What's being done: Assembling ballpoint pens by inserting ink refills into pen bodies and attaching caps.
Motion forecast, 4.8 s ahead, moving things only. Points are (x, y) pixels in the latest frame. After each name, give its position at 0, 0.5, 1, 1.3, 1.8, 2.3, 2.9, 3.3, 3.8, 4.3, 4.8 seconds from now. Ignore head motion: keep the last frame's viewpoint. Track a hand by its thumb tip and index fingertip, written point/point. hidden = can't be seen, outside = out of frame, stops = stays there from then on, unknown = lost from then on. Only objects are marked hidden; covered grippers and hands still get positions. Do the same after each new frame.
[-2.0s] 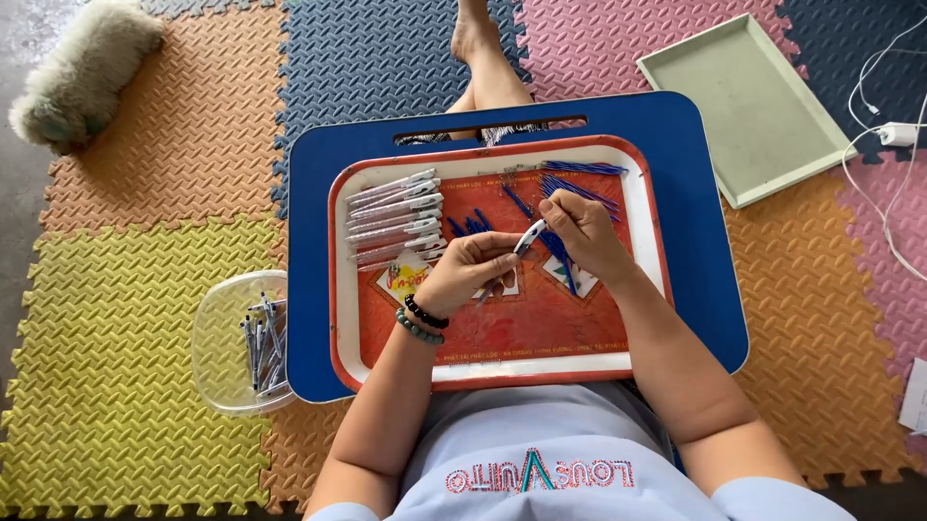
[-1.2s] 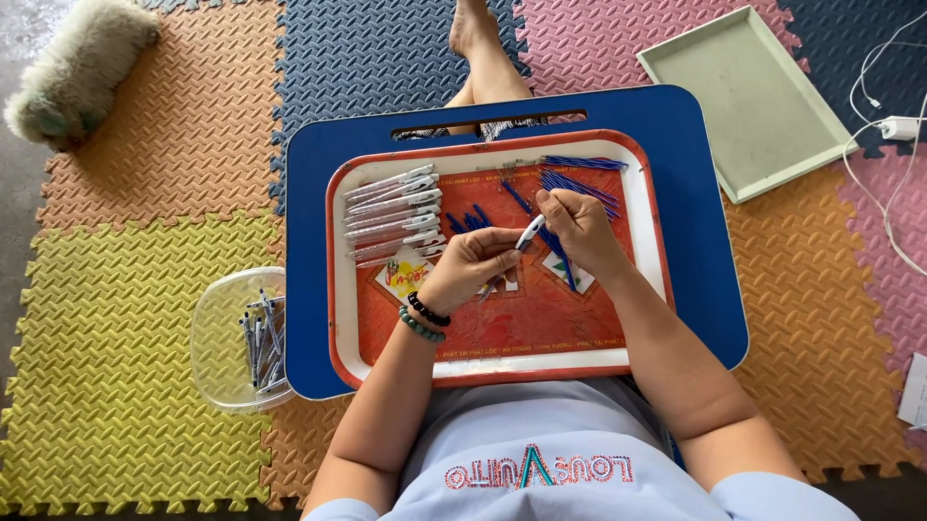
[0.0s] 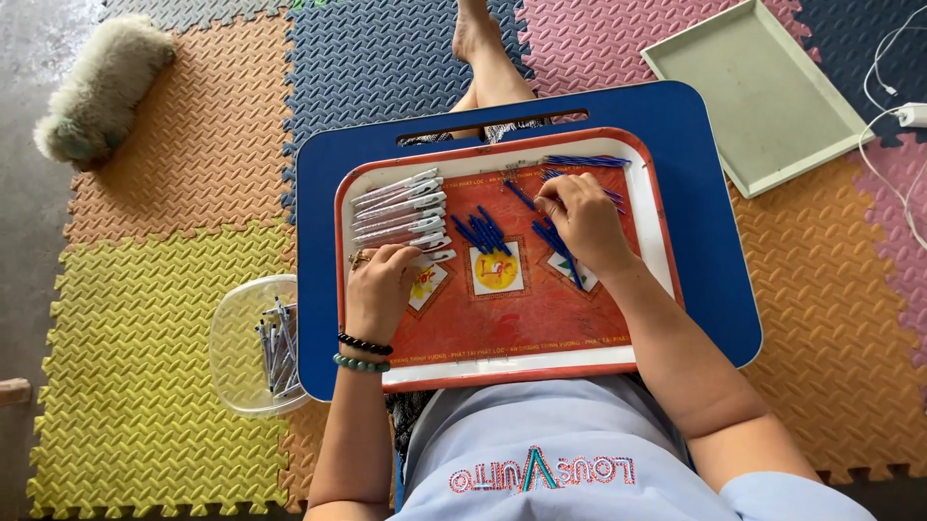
white pen body: (419, 260) (512, 238) (513, 252) (511, 253) (498, 247) (486, 240) (491, 245) (493, 244) (485, 244) (470, 226) (474, 236)
thin blue ink refill: hidden hidden hidden hidden hidden (585, 194) (553, 197) (521, 209) hidden hidden hidden
left hand: (416, 270)/(417, 254) (512, 242)/(516, 215) (509, 257)/(517, 230) (507, 254)/(515, 228) (497, 244)/(501, 221) (487, 237)/(491, 217) (490, 242)/(494, 221) (491, 249)/(498, 228) (485, 244)/(490, 220) (468, 228)/(442, 181) (472, 235)/(447, 183)
right hand: (535, 201)/(539, 198) (545, 187)/(550, 178) (532, 196)/(539, 193) (525, 206)/(532, 202) (576, 171)/(580, 170) (579, 186)/(583, 185) (547, 184)/(544, 185) (534, 198)/(534, 196) (520, 202)/(510, 178) (515, 210)/(514, 204) (530, 193)/(532, 183)

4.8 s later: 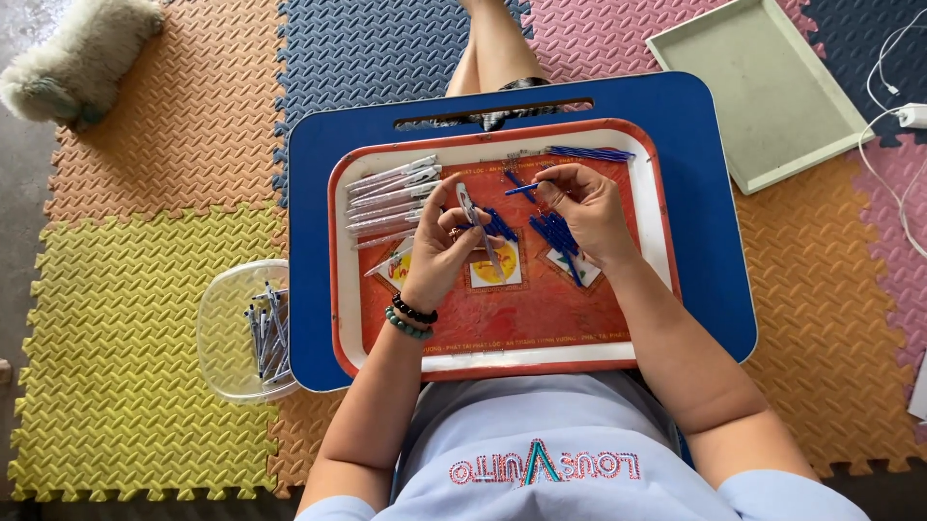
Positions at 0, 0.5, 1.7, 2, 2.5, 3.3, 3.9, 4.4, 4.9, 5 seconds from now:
white pen body: (478, 229) (506, 260) (502, 260) (502, 256) (502, 258) (480, 237) (470, 229) (243, 308) hidden hidden
white pen body: (390, 240) (390, 240) (390, 240) (390, 240) (390, 240) (390, 240) (390, 240) (390, 240) (390, 240) (426, 236)
blue pen plunger cap: (521, 188) (528, 202) (525, 210) (524, 211) (523, 212) (493, 186) (476, 179) (239, 281) hidden hidden
left hand: (475, 228)/(450, 174) (504, 262)/(504, 208) (501, 261)/(509, 224) (502, 259)/(509, 226) (500, 257)/(507, 227) (479, 235)/(482, 204) (467, 229)/(468, 200) (253, 317)/(244, 301) (423, 253)/(429, 240) (430, 252)/(437, 237)
right hand: (536, 186)/(538, 176) (541, 187)/(549, 174) (530, 199)/(529, 198) (526, 203)/(527, 208) (524, 206)/(526, 211) (561, 172)/(569, 170) (549, 207)/(551, 202) (547, 203)/(555, 198) (550, 195)/(542, 184) (551, 194)/(543, 182)

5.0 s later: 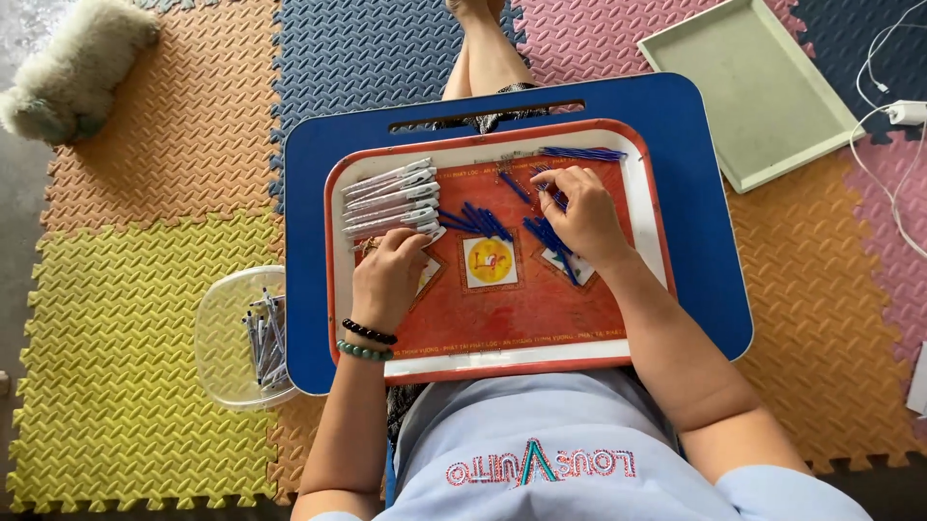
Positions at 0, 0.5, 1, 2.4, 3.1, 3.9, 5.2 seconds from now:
white pen body: (411, 239) (486, 250) (506, 260) (490, 251) (492, 251) (502, 267) (489, 252)
thin blue ink refill: hidden hidden hidden (566, 189) (553, 174) (545, 180) hidden
left hand: (422, 255)/(428, 240) (495, 236)/(495, 200) (507, 245)/(506, 215) (485, 232)/(473, 186) (487, 232)/(478, 190) (506, 252)/(506, 216) (489, 237)/(478, 192)
right hand: (541, 196)/(532, 184) (518, 194)/(521, 181) (512, 205)/(518, 193) (567, 193)/(570, 185) (564, 182)/(546, 172) (547, 181)/(546, 167) (523, 198)/(520, 198)

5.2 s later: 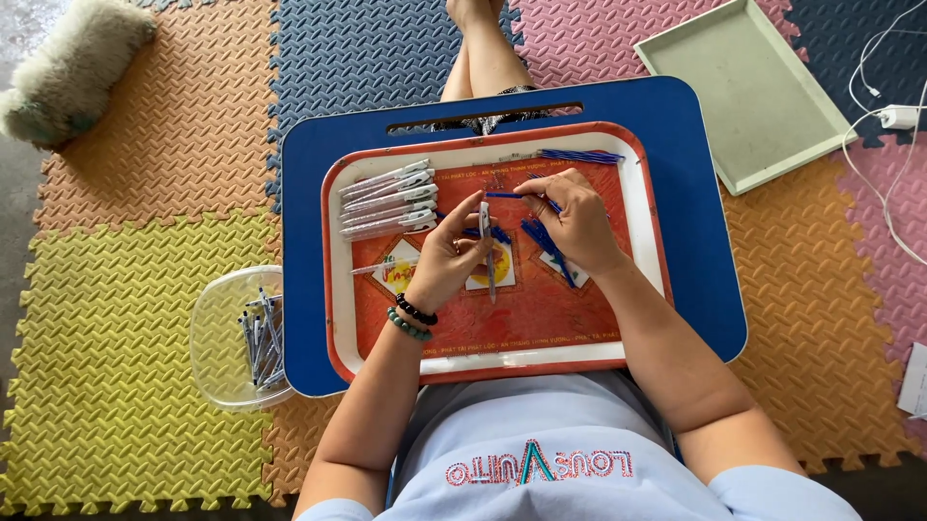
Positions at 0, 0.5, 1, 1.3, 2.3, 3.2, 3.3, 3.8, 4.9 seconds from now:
white pen body: (488, 250) (500, 268) (499, 266) (502, 260) (502, 253) (254, 264) (243, 306) hidden hidden
white pen body: (390, 266) (390, 266) (390, 266) (390, 266) (390, 266) (390, 266) (390, 266) (403, 259) (492, 252)
blue pen plunger cap: (504, 195) (521, 207) (520, 215) (521, 208) (522, 207) (250, 231) (242, 277) hidden hidden
left hand: (488, 236)/(476, 191) (502, 260)/(502, 215) (502, 259)/(505, 223) (504, 256)/(508, 225) (503, 259)/(505, 236) (269, 282)/(253, 265) (251, 322)/(241, 309) (402, 267)/(404, 254) (489, 245)/(497, 226)

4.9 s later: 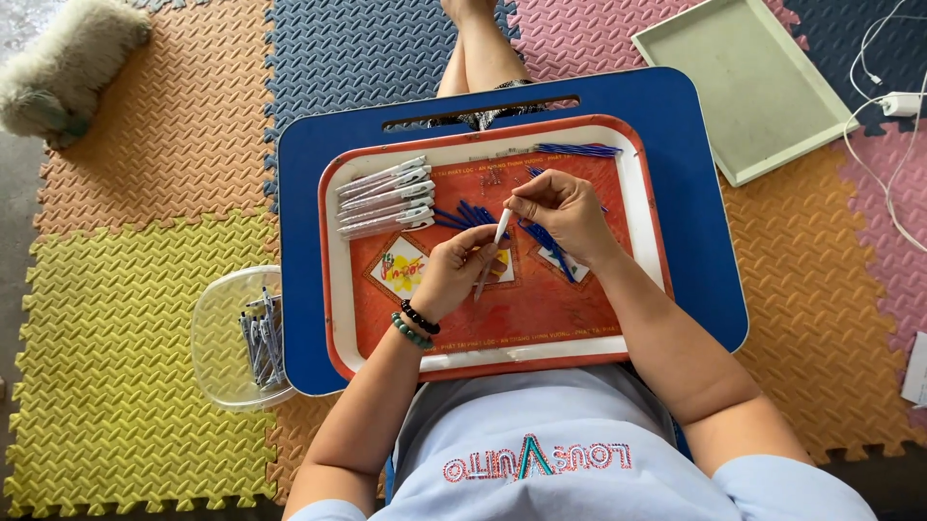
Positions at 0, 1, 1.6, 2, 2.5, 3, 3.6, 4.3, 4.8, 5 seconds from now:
white pen body: (491, 253) (481, 249) (481, 249) (493, 248) (460, 223) (451, 220) (487, 252) (496, 264) stops
thin blue ink refill: hidden (550, 177) (518, 194) (516, 215) hidden hidden hidden hidden hidden hidden
blue pen plunger cap: hidden hidden hidden hidden hidden hidden (511, 184) (519, 200) stops
bunch of blue pen caps: (543, 239) (543, 239) (543, 239) (543, 239) (543, 239) (497, 195) stops
left hand: (489, 246)/(497, 226) (476, 239)/(484, 221) (476, 238)/(483, 221) (490, 248)/(500, 231) (450, 223)/(458, 201) (442, 218)/(449, 196) (483, 241)/(477, 192) (494, 257)/(499, 218) stops
right hand: (510, 201)/(517, 192) (558, 181)/(561, 179) (539, 186)/(538, 188) (532, 201)/(514, 206) (569, 282)/(584, 229) (497, 233)/(511, 222) (522, 192)/(523, 188) (517, 201)/(518, 183) (522, 204)/(535, 183) (523, 204)/(532, 178)

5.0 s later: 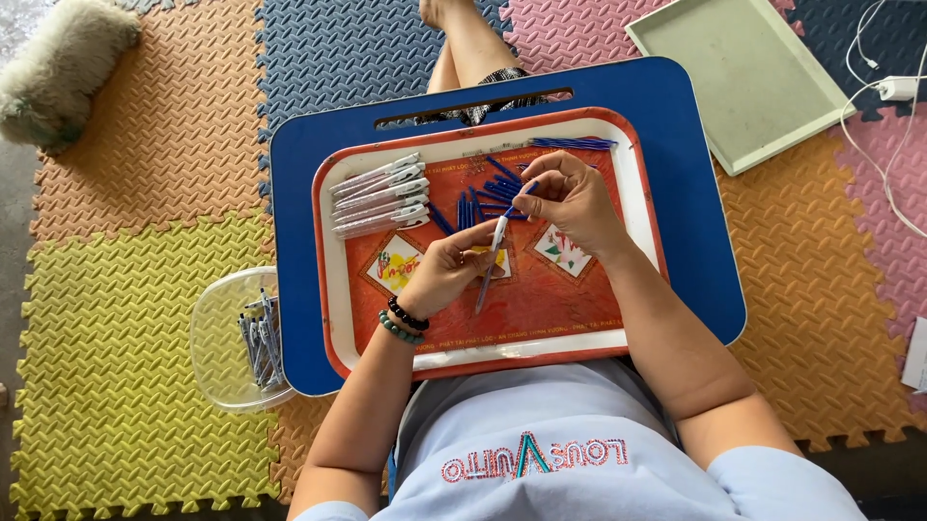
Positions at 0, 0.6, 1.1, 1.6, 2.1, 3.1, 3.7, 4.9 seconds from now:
white pen body: (382, 223) (382, 223) (382, 223) (382, 223) (382, 223) (382, 223) (395, 220) (487, 242)
left hand: (490, 252)/(495, 217) (489, 252)/(496, 221) (487, 248)/(496, 235) (485, 247)/(494, 235) (483, 245)/(492, 234) (241, 280)/(228, 266) (388, 225)/(387, 215) (483, 242)/(488, 225)
right hand: (518, 200)/(527, 174) (511, 200)/(511, 195) (517, 188)/(515, 193) (514, 195)/(511, 198) (516, 194)/(510, 193) (505, 251)/(524, 271) (517, 175)/(525, 167) (499, 184)/(501, 175)

